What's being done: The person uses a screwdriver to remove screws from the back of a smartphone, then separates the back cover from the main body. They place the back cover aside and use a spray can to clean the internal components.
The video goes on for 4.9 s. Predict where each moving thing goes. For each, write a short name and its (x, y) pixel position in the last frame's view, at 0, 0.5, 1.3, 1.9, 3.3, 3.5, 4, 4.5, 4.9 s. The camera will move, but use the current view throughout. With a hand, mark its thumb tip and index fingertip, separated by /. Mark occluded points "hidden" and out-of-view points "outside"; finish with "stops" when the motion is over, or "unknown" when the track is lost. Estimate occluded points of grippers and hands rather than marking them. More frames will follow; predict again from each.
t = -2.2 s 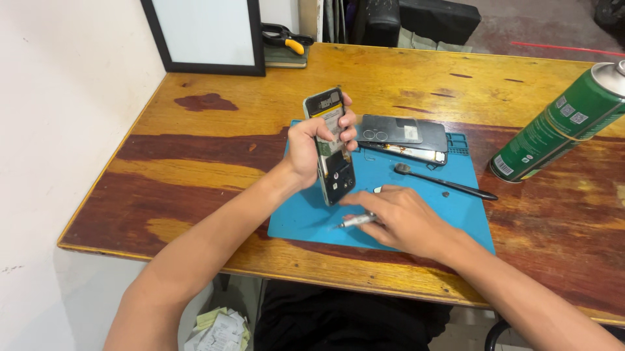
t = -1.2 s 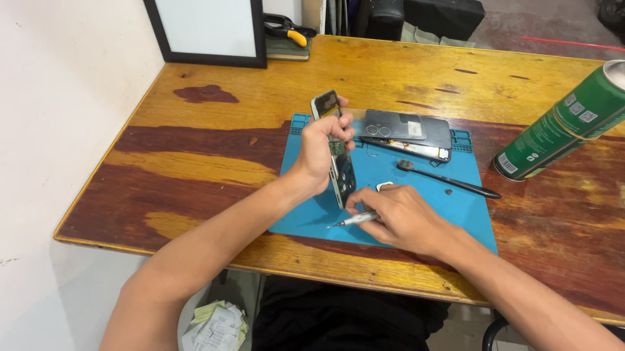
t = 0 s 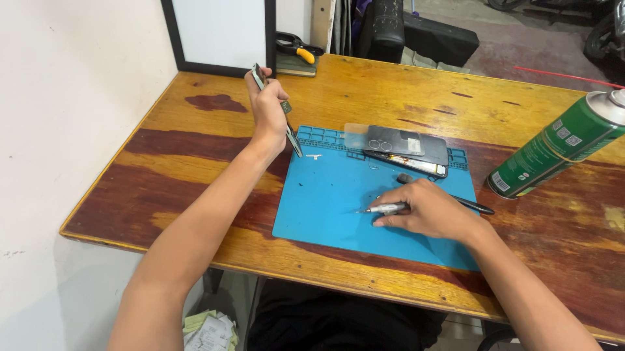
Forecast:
opened smartphone with exposed battery: (279, 110) (284, 113) (284, 115) (287, 117) stops
silver precision screwdriver: (385, 208) (375, 208) (362, 211) (356, 165) (375, 185) (375, 188) (371, 189) (365, 194) (369, 188)
left hand: (280, 90)/(272, 73) (285, 94)/(277, 76) (286, 94)/(280, 76) (290, 94)/(282, 77) (294, 102)/(288, 80) stops
right hand: (378, 228)/(372, 208) (381, 216)/(374, 205) (370, 215)/(367, 201) (356, 171)/(356, 164) (378, 201)/(380, 197) (377, 204)/(377, 200) (378, 205)/(376, 199) (370, 207)/(372, 202) (375, 201)/(379, 199)

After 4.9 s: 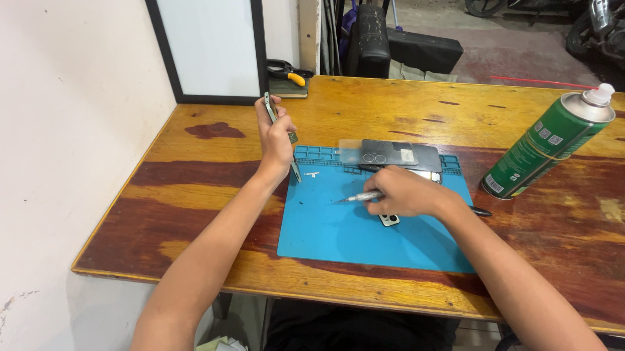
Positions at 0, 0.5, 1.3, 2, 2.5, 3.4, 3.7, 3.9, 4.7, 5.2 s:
silver precision screwdriver: (365, 196) (364, 199) (366, 199) (366, 173) (369, 197) (349, 180) (337, 199) (331, 195) (355, 197) (352, 189)
right hand: (372, 209)/(376, 206) (369, 212)/(371, 208) (378, 214)/(378, 207) (371, 180)/(364, 173) (374, 210)/(373, 203) (354, 185)/(350, 170) (342, 205)/(333, 197) (336, 200)/(325, 186) (359, 200)/(335, 192) (364, 186)/(343, 171)

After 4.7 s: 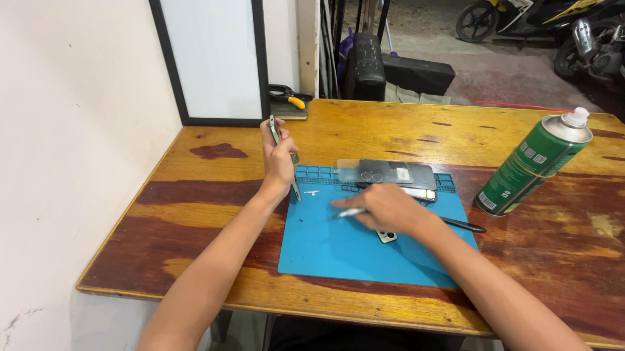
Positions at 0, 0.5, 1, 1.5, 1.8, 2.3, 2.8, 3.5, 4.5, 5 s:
opened smartphone with exposed battery: (286, 158) (286, 158) (282, 161) (295, 165) (306, 174) (318, 185) (323, 185) (329, 176) stops
silver precision screwdriver: (352, 212) (349, 203) (354, 206) (377, 214) (373, 214) (395, 183) (368, 196) (365, 186) hidden hidden
pale square camera lens cover: (387, 235) (387, 235) (387, 235) (384, 233) (379, 226) (397, 193) (402, 172) hidden hidden hidden
left hand: (289, 142)/(284, 124) (289, 143)/(284, 124) (277, 129)/(272, 123) (255, 119)/(306, 123) (274, 122)/(327, 131) (297, 132)/(346, 148) (316, 162)/(338, 144) (305, 124)/(323, 146) (321, 131)/(326, 145) (322, 132)/(325, 147)
right hand: (355, 214)/(332, 207) (360, 201)/(340, 186) (366, 207)/(351, 195) (379, 236)/(403, 227) (380, 238)/(404, 223) (396, 204)/(407, 189) (368, 205)/(378, 193) (373, 190)/(383, 180) (355, 197)/(350, 198) (357, 200)/(354, 198)

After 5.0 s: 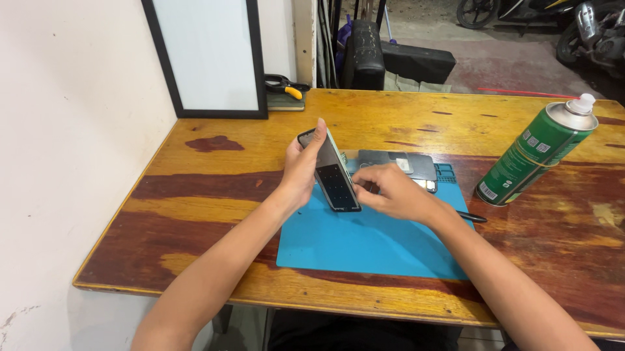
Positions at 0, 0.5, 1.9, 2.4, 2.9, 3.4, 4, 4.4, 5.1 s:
opened smartphone with exposed battery: (331, 172) (334, 174) (342, 187) (343, 188) (346, 199) (319, 177) (323, 175) stops
left hand: (320, 124)/(323, 139) (325, 126)/(326, 141) (335, 138)/(336, 156) (332, 138)/(333, 158) (343, 145)/(343, 165) (294, 123)/(305, 133) (297, 120)/(315, 140) (300, 120)/(322, 134) (331, 128)/(322, 139)
right hand: (357, 193)/(353, 191) (353, 190)/(360, 190) (362, 180)/(357, 155) (361, 177)/(357, 162) (378, 157)/(367, 168) (346, 203)/(336, 181) (340, 203)/(341, 206) (344, 206)/(340, 205) (342, 207)/(341, 210)

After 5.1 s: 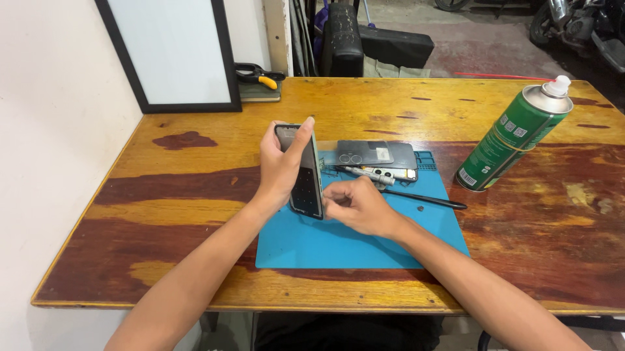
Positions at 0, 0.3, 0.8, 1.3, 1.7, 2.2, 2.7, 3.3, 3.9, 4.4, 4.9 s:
opened smartphone with exposed battery: (305, 173) (306, 172) (308, 172) (307, 172) (310, 173) (304, 170) (304, 170) (304, 169) (300, 168) (318, 153) (352, 176)
left hand: (308, 124)/(299, 135) (311, 126)/(300, 137) (315, 126)/(304, 137) (312, 125)/(303, 140) (319, 128)/(305, 138) (304, 119)/(301, 133) (304, 118)/(301, 134) (303, 115)/(305, 134) (294, 113)/(300, 135) (279, 116)/(301, 125) (349, 186)/(353, 183)
right hand: (324, 205)/(323, 208) (323, 196)/(324, 207) (324, 196)/(321, 191) (324, 192)/(317, 181) (325, 197)/(321, 189) (322, 205)/(310, 179) (317, 214)/(312, 187) (319, 215)/(309, 182) (315, 226)/(304, 173) (330, 171)/(341, 143) (375, 140)/(386, 131)

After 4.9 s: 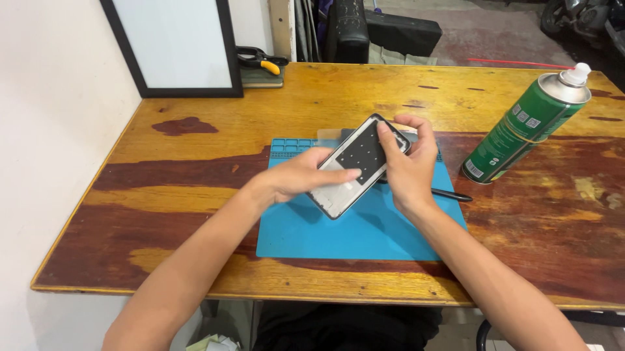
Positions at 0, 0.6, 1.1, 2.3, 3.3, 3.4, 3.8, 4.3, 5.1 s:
opened smartphone with exposed battery: (358, 166) (321, 132) (315, 129) (321, 132) (318, 129) (318, 130) (322, 131) (312, 117) (288, 133)
left hand: (355, 176)/(359, 172) (333, 132)/(331, 133) (334, 129)/(328, 125) (337, 131)/(329, 121) (335, 126)/(328, 114) (335, 127)/(327, 115) (332, 122)/(331, 130) (322, 114)/(318, 108) (256, 117)/(308, 108)
right hand: (383, 128)/(395, 119) (346, 164)/(342, 144) (341, 169)/(336, 141) (341, 178)/(332, 166) (342, 179)/(328, 152) (342, 180)/(328, 153) (337, 180)/(329, 149) (334, 174)/(325, 150) (321, 196)/(351, 151)

